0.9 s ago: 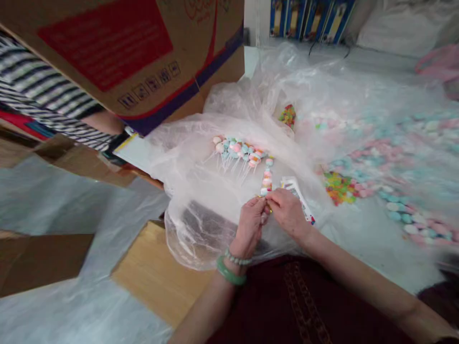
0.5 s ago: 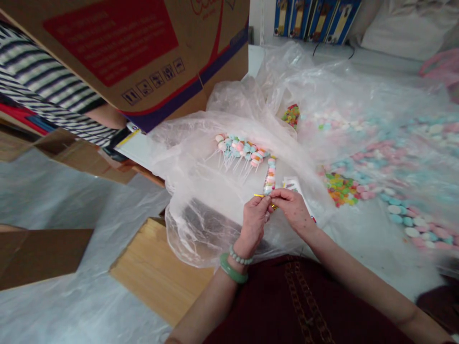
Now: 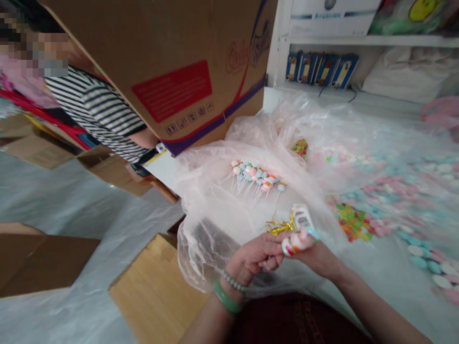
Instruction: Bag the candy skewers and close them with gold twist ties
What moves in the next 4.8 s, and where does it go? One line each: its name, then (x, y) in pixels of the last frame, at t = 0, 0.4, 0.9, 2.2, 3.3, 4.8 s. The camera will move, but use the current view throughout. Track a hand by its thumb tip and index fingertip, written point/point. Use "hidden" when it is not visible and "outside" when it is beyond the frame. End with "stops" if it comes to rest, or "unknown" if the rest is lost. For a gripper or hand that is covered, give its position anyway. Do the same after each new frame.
bagged marshmallow skewer: (297, 243) (288, 212) (265, 241) hidden hidden hidden
pastel marshmallow skewer: (277, 183) (277, 183) (277, 183) hidden (316, 206) (297, 198)
clear printed candy bag: (302, 219) (302, 219) (302, 219) (302, 219) (319, 232) (283, 214)
left hand: (287, 249)/(282, 258) (279, 226)/(282, 228) (262, 237)/(277, 241) (286, 229)/(287, 230) (297, 225)/(298, 222) (281, 209)/(280, 219)
right hand: (283, 250)/(285, 252) (289, 224)/(288, 233) (273, 228)/(277, 229) unknown

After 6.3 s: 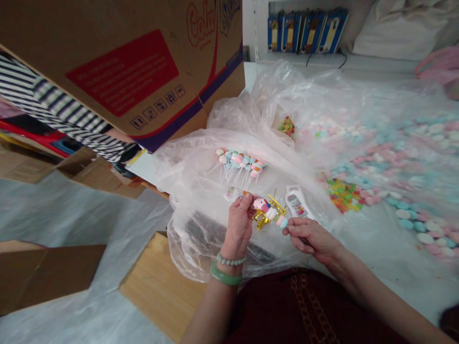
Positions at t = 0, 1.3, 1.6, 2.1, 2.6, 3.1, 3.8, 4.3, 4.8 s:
pastel marshmallow skewer: (271, 213) (271, 210) (269, 209) (269, 208) (266, 208) (266, 206) (263, 199) stops
clear printed candy bag: (246, 199) (254, 196) (252, 190) (251, 192) (253, 196) (252, 197) (255, 193) (252, 194) (253, 198)
left hand: (252, 194)/(256, 199) (261, 195)/(262, 194) (263, 196)/(264, 198) (262, 196)/(265, 199) (258, 197)/(256, 193) (265, 199)/(265, 199) (270, 198)/(272, 198) (249, 185)/(255, 188) (257, 190)/(259, 195)
right hand: (288, 229)/(286, 235) (287, 226)/(287, 229) (281, 225)/(284, 229) (282, 222)/(282, 227) (281, 221)/(282, 226) (281, 221)/(283, 226) (284, 219)/(283, 224) (280, 221)/(282, 226) (284, 219)/(285, 220)

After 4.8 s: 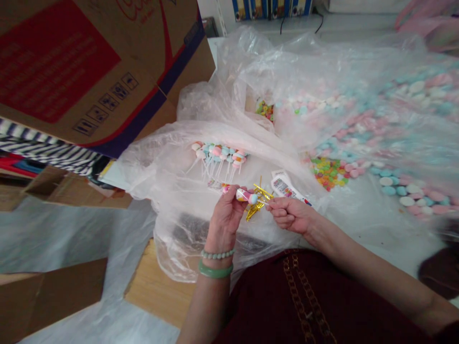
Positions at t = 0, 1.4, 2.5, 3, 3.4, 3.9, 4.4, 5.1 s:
right hand: (268, 209)/(269, 210) (265, 210)/(268, 217) (266, 212)/(264, 211) (264, 210)/(265, 211) (263, 214)/(263, 220) (261, 211)/(264, 215) (265, 212)/(266, 212) (261, 213)/(261, 219)

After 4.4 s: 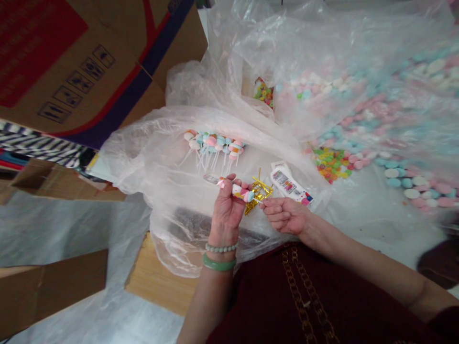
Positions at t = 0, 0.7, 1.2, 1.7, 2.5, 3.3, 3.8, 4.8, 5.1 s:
pastel marshmallow skewer: (237, 190) (234, 190) (238, 191) (238, 190) (241, 189) (244, 187) (242, 188) (233, 185) (222, 177)
clear printed candy bag: (230, 187) (228, 186) (234, 189) (232, 187) (237, 187) (241, 185) (239, 186) (228, 182) (218, 174)
left hand: (229, 178)/(233, 177) (224, 178)/(235, 178) (235, 181)/(238, 182) (231, 179)/(233, 176) (239, 178)/(241, 179) (239, 179)/(246, 182) (241, 181)/(244, 183) (226, 175)/(233, 177) (226, 173)/(232, 171)
right hand: (264, 207)/(265, 207) (259, 208)/(259, 214) (258, 207)/(260, 209) (260, 205)/(261, 206) (260, 203)/(254, 197) (262, 197)/(265, 195) (261, 195)/(258, 198) (256, 200)/(255, 203) (247, 197)/(252, 202)

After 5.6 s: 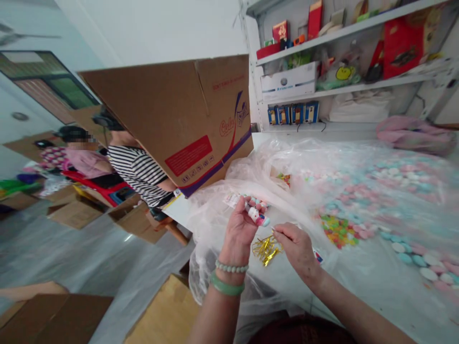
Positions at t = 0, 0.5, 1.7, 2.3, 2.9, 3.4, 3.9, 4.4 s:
pastel marshmallow skewer: (252, 212) (256, 210) (254, 213) (255, 215) (260, 214) (263, 214) (261, 215) (266, 212)
clear printed candy bag: (247, 208) (252, 206) (250, 210) (252, 211) (258, 212) (260, 211) (258, 212) (263, 210)
left hand: (245, 196)/(248, 199) (251, 196)/(258, 201) (252, 203)/(252, 202) (248, 201)/(251, 201) (256, 203)/(261, 207) (259, 204)/(262, 205) (255, 202)/(259, 206) (266, 208)/(268, 212)

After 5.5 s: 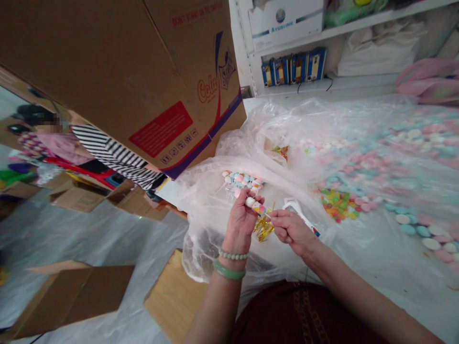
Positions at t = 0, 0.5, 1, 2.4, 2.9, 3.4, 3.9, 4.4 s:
pastel marshmallow skewer: (252, 203) (261, 202) (251, 195) hidden hidden (260, 243) (304, 218) (243, 214)
clear printed candy bag: (249, 200) (259, 200) (250, 193) hidden hidden (258, 241) (305, 216) (243, 213)
left hand: (249, 189)/(250, 193) (262, 192)/(261, 196) (264, 201)/(269, 206) unknown
right hand: (271, 221)/(270, 221) (268, 214)/(273, 220) (275, 218)/(265, 210) unknown

